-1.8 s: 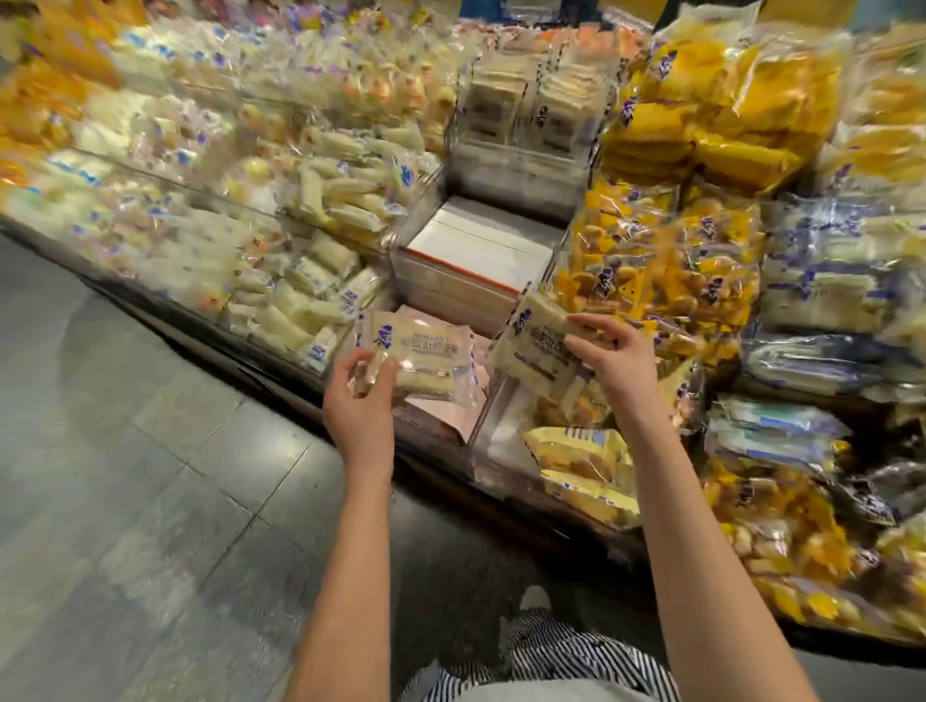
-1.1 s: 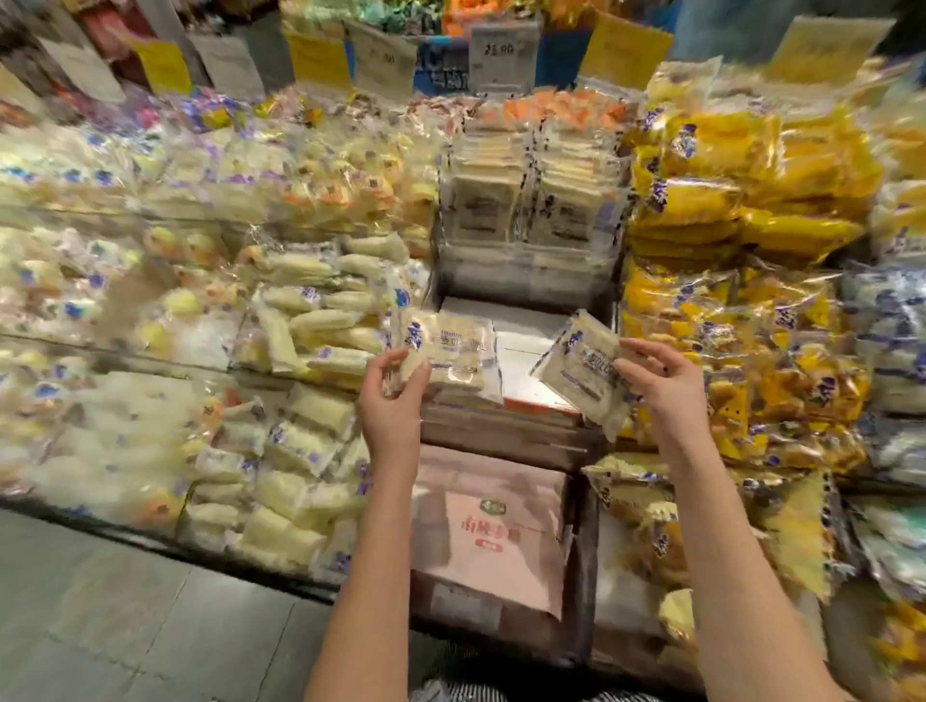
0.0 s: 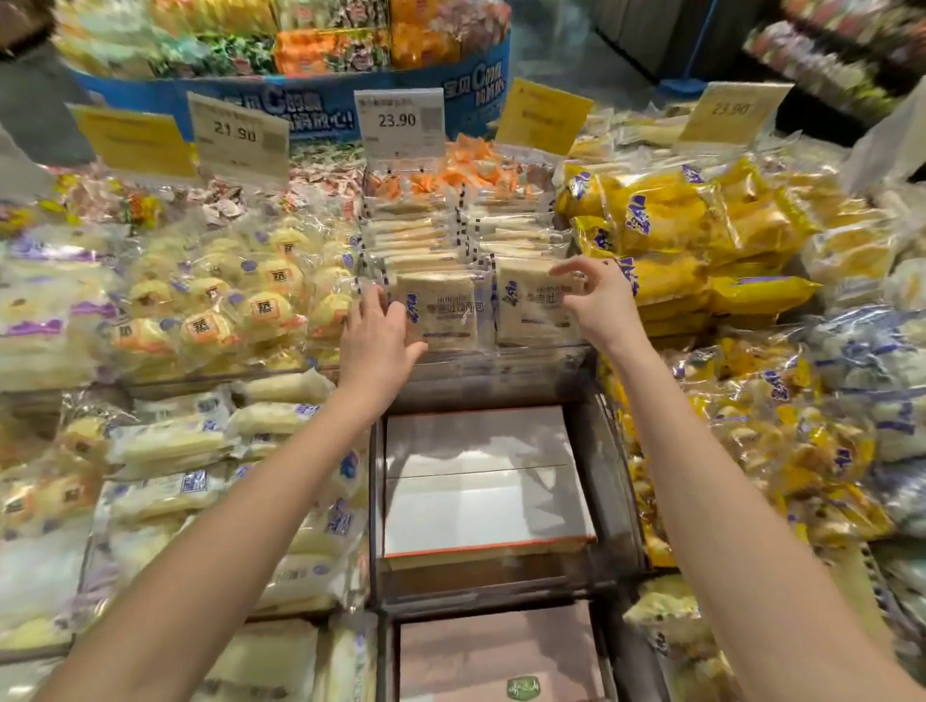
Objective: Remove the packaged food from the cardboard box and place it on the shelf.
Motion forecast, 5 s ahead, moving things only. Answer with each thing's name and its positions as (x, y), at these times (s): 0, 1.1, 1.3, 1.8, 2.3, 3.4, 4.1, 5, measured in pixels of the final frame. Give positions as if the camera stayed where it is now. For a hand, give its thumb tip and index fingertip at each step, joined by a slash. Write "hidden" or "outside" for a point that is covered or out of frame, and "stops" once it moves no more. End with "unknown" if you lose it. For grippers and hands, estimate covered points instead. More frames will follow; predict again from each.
left hand: (422, 344)/(395, 328) (407, 350)/(446, 304) (429, 390)/(465, 345) (636, 533)/(700, 486) outside unknown
right hand: (568, 300)/(548, 276) (532, 347)/(555, 291) (564, 394)/(585, 353) (778, 578)/(795, 517) outside unknown

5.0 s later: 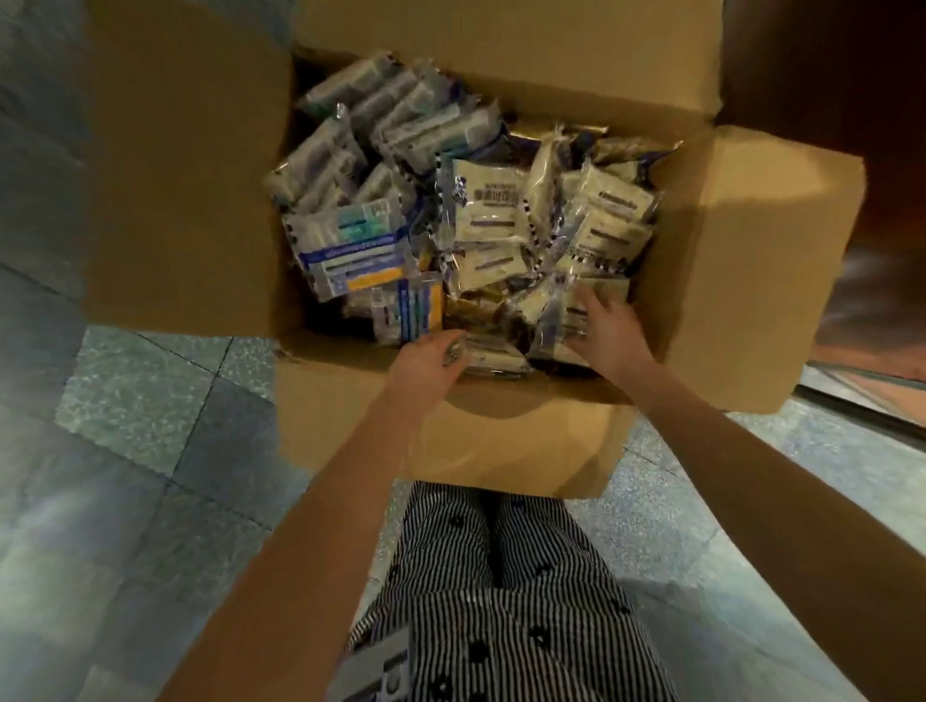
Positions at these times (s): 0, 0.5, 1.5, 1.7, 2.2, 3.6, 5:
clear-wrapped toast packet: (489, 356) (487, 354) (353, 377) (318, 466) outside outside outside
clear-wrapped toast packet: (574, 318) (578, 319) (537, 382) (534, 423) outside outside outside
left hand: (469, 353)/(462, 327) (458, 338)/(462, 335) (327, 398)/(327, 383) (313, 461)/(289, 478) outside outside outside
right hand: (566, 341)/(579, 286) (556, 331)/(555, 308) (563, 369)/(577, 350) (557, 401)/(580, 388) outside/(431, 636) outside outside

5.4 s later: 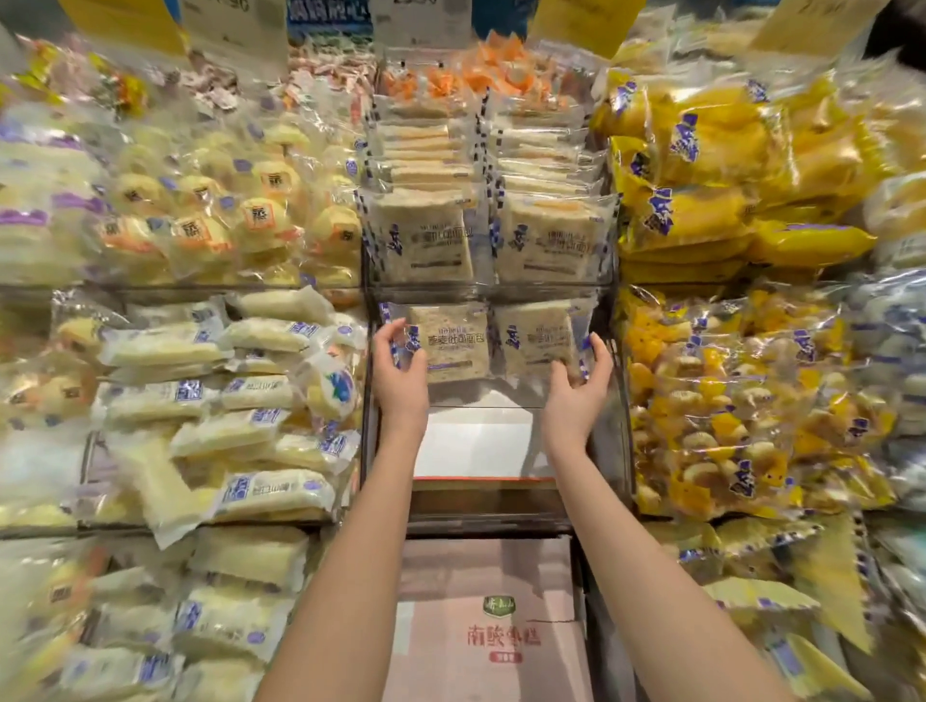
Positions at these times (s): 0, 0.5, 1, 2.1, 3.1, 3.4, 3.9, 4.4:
left hand: (420, 354)/(405, 324) (452, 382)/(403, 332) (468, 380)/(442, 326) (621, 539)/(605, 468) outside unknown
right hand: (559, 362)/(590, 337) (521, 373)/(581, 336) (523, 357)/(569, 314) (794, 571)/(834, 510) unknown

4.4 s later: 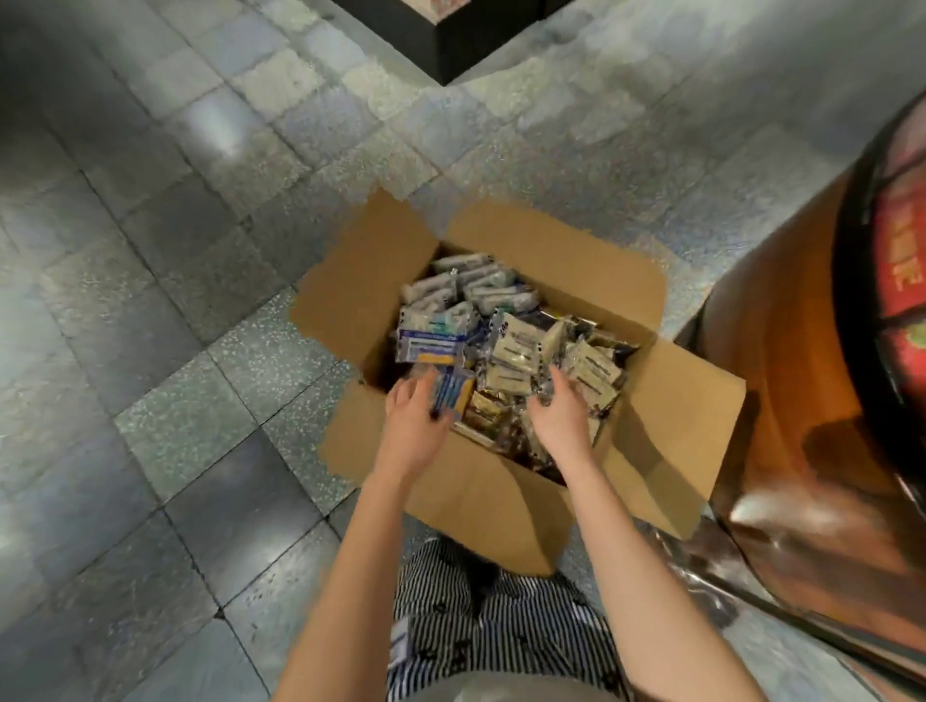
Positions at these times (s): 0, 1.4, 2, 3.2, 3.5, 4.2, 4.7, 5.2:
clear-wrapped toast packet: (433, 339) (426, 337) (404, 346) outside outside hidden hidden hidden
clear-wrapped toast packet: (517, 342) (508, 341) (466, 363) outside outside hidden hidden hidden
left hand: (447, 401)/(432, 368) (446, 345)/(432, 335) (397, 353)/(390, 338) outside outside unknown
right hand: (527, 394)/(551, 360) (489, 346)/(511, 328) (478, 337)/(483, 345) outside outside unknown

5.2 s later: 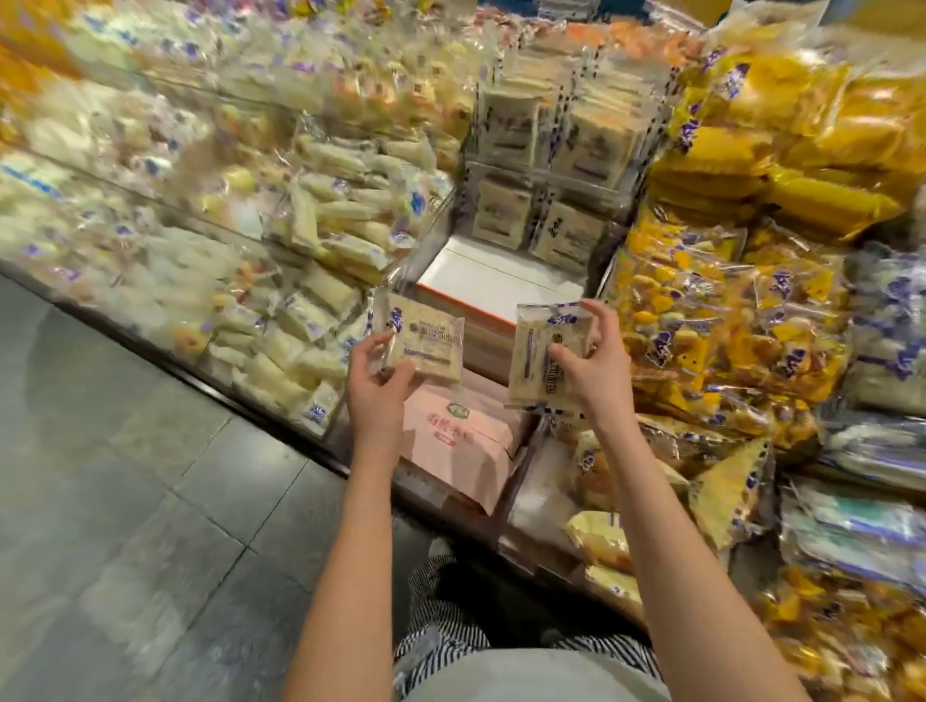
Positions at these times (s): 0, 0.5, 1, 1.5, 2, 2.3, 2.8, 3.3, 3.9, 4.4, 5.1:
clear-wrapped toast packet: (421, 337) (452, 229) (492, 218) (493, 225) (489, 214) (489, 214) (489, 214) (489, 214) hidden hidden hidden
clear-wrapped toast packet: (551, 356) (533, 285) (556, 252) (553, 251) (564, 246) (564, 246) (564, 246) (564, 246) hidden hidden hidden
left hand: (409, 367)/(394, 338) (446, 260)/(437, 233) (483, 244)/(474, 215) (495, 250)/(465, 204) (514, 262)/(495, 203) (512, 252)/(488, 189) (498, 242)/(483, 191) (598, 329)/(600, 270) outside unknown
right hand: (553, 346)/(576, 304) (539, 278)/(550, 230) (555, 243)/(546, 214) (567, 269)/(561, 210) (565, 278)/(556, 215) (567, 266)/(548, 211) (545, 267)/(554, 217) (668, 390)/(721, 368) outside unknown

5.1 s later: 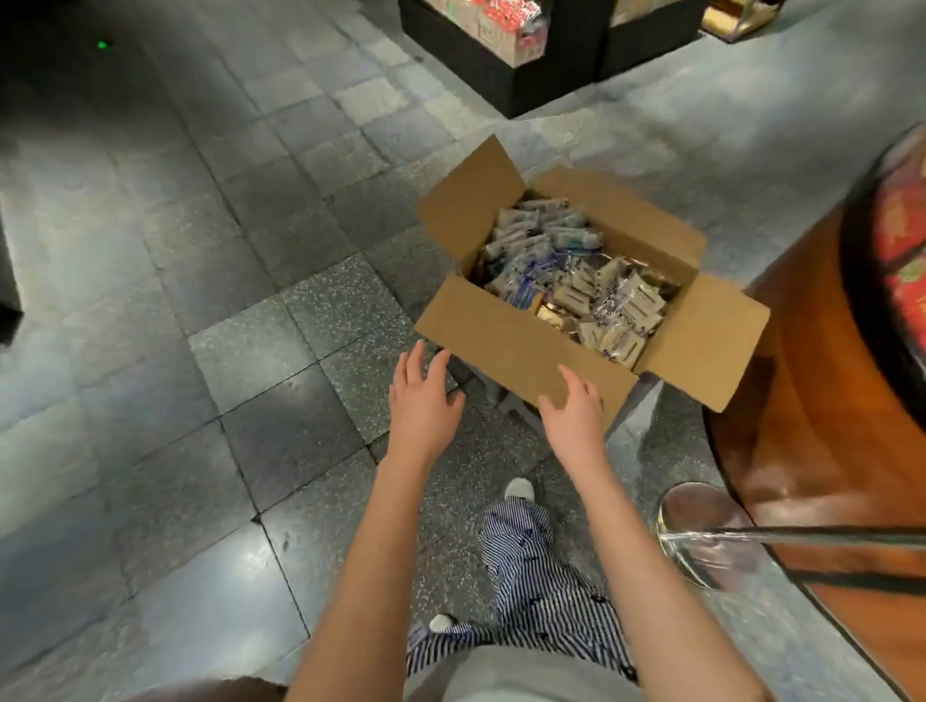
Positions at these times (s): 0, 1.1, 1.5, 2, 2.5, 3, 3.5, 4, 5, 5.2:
blue-striped toast packet: hidden (527, 270) (527, 270) (530, 271) (534, 234) (503, 223) (387, 369) outside hidden hidden
blue-striped toast packet: hidden (611, 279) (611, 279) (615, 275) (604, 259) (587, 233) (474, 300) (346, 639) hidden hidden
left hand: (457, 388)/(443, 346) (518, 258)/(514, 248) (520, 261)/(512, 255) (527, 265)/(517, 258) (525, 227)/(518, 226) (497, 212)/(487, 202) (369, 364)/(352, 359) outside unknown
right hand: (543, 393)/(562, 361) (582, 278)/(598, 278) (592, 268)/(604, 261) (602, 281)/(603, 279) (601, 255)/(602, 255) (596, 226)/(593, 217) (486, 296)/(472, 282) (364, 648)/(315, 597) unknown

